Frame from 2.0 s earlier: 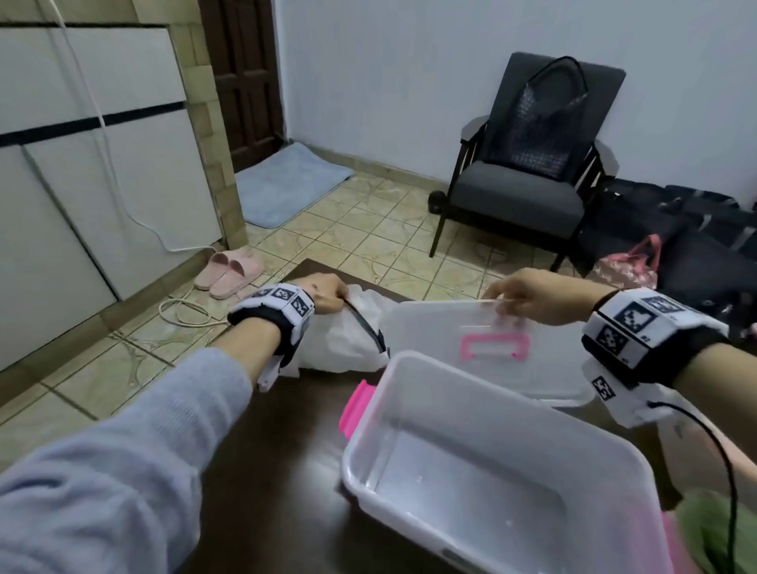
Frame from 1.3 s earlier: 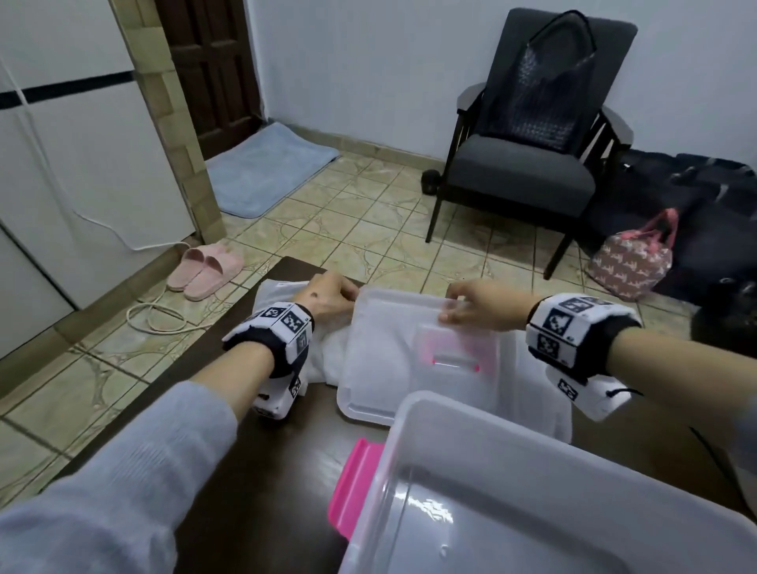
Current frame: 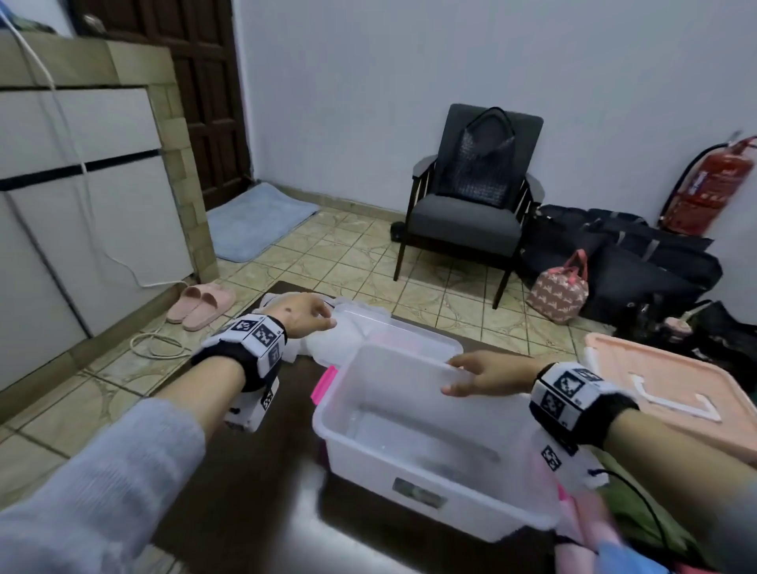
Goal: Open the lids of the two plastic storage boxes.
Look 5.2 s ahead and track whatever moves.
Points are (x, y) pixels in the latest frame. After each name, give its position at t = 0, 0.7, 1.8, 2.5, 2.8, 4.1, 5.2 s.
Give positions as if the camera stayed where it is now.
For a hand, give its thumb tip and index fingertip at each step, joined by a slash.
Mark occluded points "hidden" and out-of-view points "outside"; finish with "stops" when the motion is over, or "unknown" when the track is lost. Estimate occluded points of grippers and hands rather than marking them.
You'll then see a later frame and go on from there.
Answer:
peach lid with white handle: (672, 393) (672, 393) (604, 372) (608, 369) (610, 368) (756, 417) (744, 478)
left hand: (336, 322)/(328, 320) (655, 324)/(625, 321) (551, 349)/(540, 353) unknown
right hand: (439, 390)/(444, 371) (744, 355)/outside (681, 386)/(683, 388) unknown

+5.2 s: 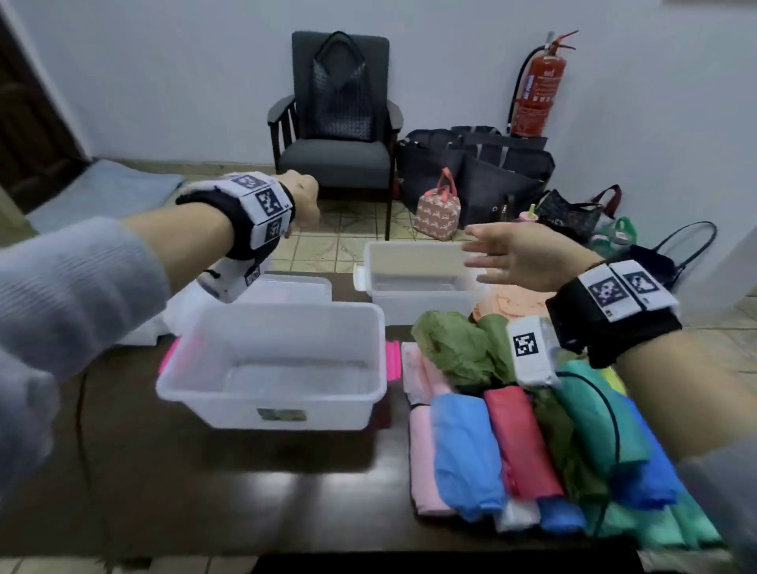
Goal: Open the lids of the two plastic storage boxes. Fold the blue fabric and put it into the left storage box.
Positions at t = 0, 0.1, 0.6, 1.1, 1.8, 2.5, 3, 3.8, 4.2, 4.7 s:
large clear box with pink latches: (278, 365) (278, 365) (278, 365) (283, 359) (209, 398) (156, 419) (138, 440) stops
light blue fabric roll: (466, 453) (466, 453) (466, 453) (466, 453) (466, 453) (466, 453) (466, 453) (458, 441) (460, 444) (458, 438)
left hand: (311, 221)/(305, 228) (296, 227)/(292, 232) (310, 392)/(309, 437) (309, 386)/(291, 398) (122, 404)/(130, 401) (61, 435)/(66, 424) (74, 411)/(47, 378) (375, 455)/(362, 418) stops
right hand: (470, 230)/(460, 235) (424, 253)/(408, 255) (335, 485)/(347, 470) (337, 483)/(354, 438) (340, 474)/(354, 434) (324, 441)/(342, 405) (333, 434)/(352, 395) (439, 448)/(477, 424) (450, 445)/(473, 427) (437, 444)/(468, 425)

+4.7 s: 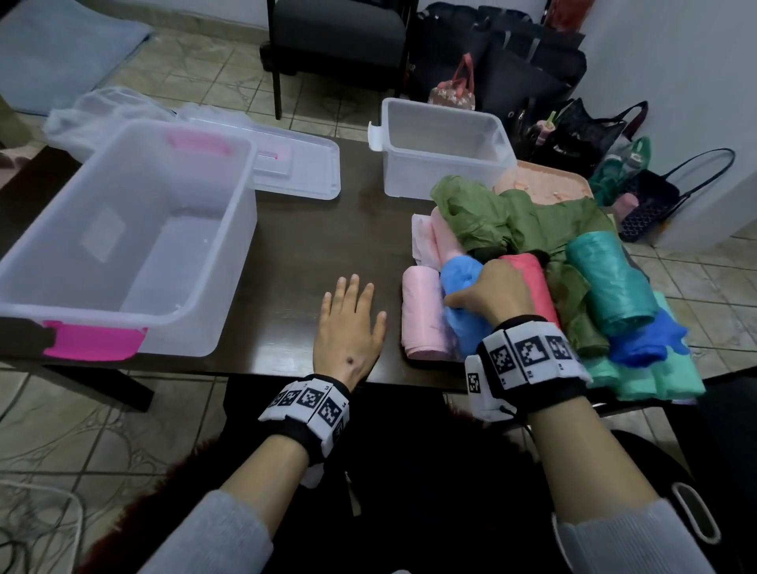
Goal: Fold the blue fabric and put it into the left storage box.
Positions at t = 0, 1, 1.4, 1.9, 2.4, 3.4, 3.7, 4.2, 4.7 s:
light blue fabric roll: (464, 302) (348, 268) (340, 272) (352, 276) (344, 289) (338, 298) (339, 293) (347, 268) (347, 264)
left hand: (380, 306)/(368, 275) (295, 271)/(290, 249) (304, 275)/(305, 289) (352, 260)/(339, 254) (350, 237)/(344, 218) (363, 292)/(363, 249) (361, 280)/(357, 239) (335, 328)/(353, 301) (341, 333)/(346, 299)
right hand: (447, 299)/(478, 286) (383, 209)/(384, 203) (350, 310)/(351, 269) (352, 350)/(345, 314) (350, 351)/(344, 320) (349, 371)/(337, 331) (337, 366)/(342, 325) (343, 303)/(348, 300) (361, 348)/(356, 309)

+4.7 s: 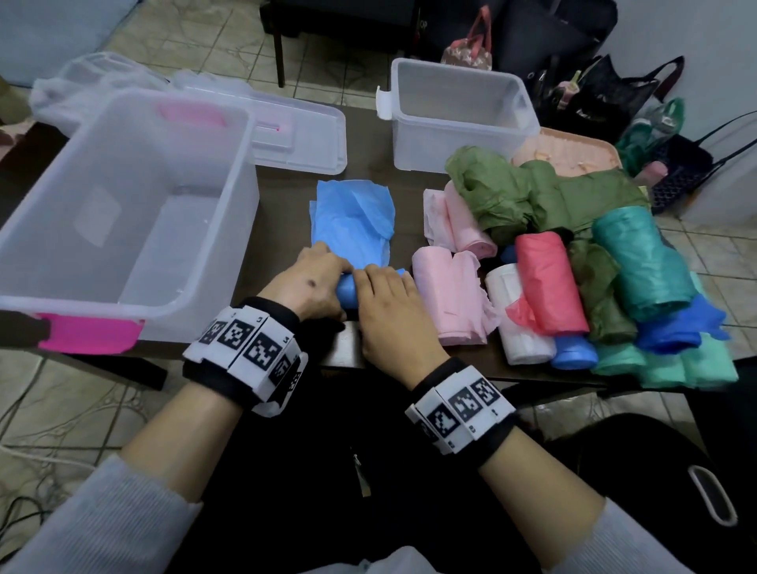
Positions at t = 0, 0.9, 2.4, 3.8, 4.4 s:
large clear box with pink latches: (132, 215) (132, 215) (132, 215) (132, 215) (115, 202)
light blue fabric roll: (355, 246) (347, 256) (343, 270) (118, 110) (91, 268)
left hand: (349, 318)/(354, 283) (349, 292)/(333, 289) (329, 286)/(338, 255) outside outside
right hand: (370, 334)/(364, 293) (357, 304)/(356, 266) (342, 286)/(354, 262) (136, 148)/(176, 117) (144, 270)/(143, 230)

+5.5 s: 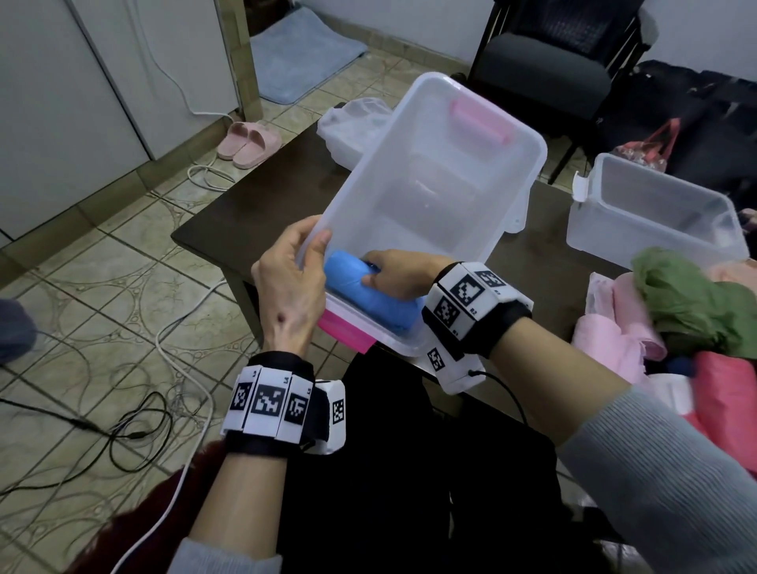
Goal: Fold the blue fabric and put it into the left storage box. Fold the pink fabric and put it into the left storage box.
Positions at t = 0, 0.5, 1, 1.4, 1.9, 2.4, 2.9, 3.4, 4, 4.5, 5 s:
large clear box with pink latches: (420, 207) (426, 211) (402, 225) (414, 227) stops
light blue fabric roll: (367, 290) (367, 282) (379, 282) stops
light pink fabric roll: (606, 347) (606, 347) (606, 347) (606, 347) (601, 366) (558, 330) (559, 336) (571, 325) (562, 323) (548, 326) (547, 329)
left hand: (324, 227)/(321, 215) (335, 217)/(332, 204) (329, 202)/(327, 196) (343, 192)/(326, 165) (537, 339)/(533, 309) (483, 319)/(487, 294) (529, 307)/(498, 296) (560, 281)/(544, 274) (569, 234)/(574, 211) (541, 333)/(548, 294) (538, 334)/(549, 293)
right hand: (364, 277)/(362, 266) (395, 303)/(377, 260) (461, 231)/(491, 196) (493, 243)/(490, 234) (575, 335)/(627, 345) (538, 345)/(529, 309) (531, 382)/(537, 348) (541, 396)/(523, 357) (534, 390)/(514, 351) (530, 402)/(518, 368) (511, 410)/(519, 373)

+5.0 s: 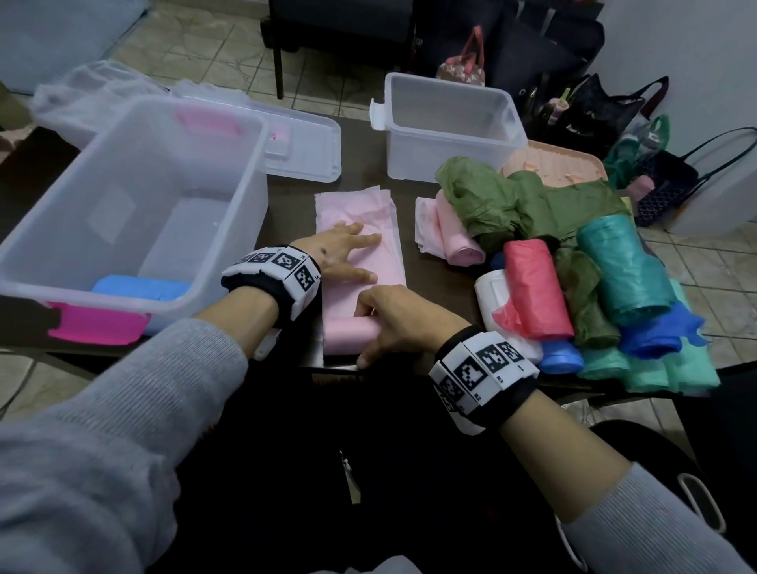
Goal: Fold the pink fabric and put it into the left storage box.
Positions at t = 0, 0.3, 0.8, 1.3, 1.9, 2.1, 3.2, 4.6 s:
light pink fabric roll: (360, 275) (360, 272) (360, 267) (361, 276) (359, 266) (361, 270) (361, 258) (359, 275)
left hand: (374, 278)/(377, 233) (369, 246)/(365, 229) (350, 339)/(353, 291) (351, 326)/(355, 303) (351, 315)/(354, 277) (349, 312)/(359, 288) (356, 278)/(353, 257) (335, 276)/(354, 255)
right hand: (356, 366)/(359, 326) (355, 340)/(362, 296) (355, 317)/(366, 291) (368, 332)/(368, 294) (369, 283)/(364, 267) (369, 315)/(362, 282) (365, 288)/(359, 249) (351, 306)/(367, 262)

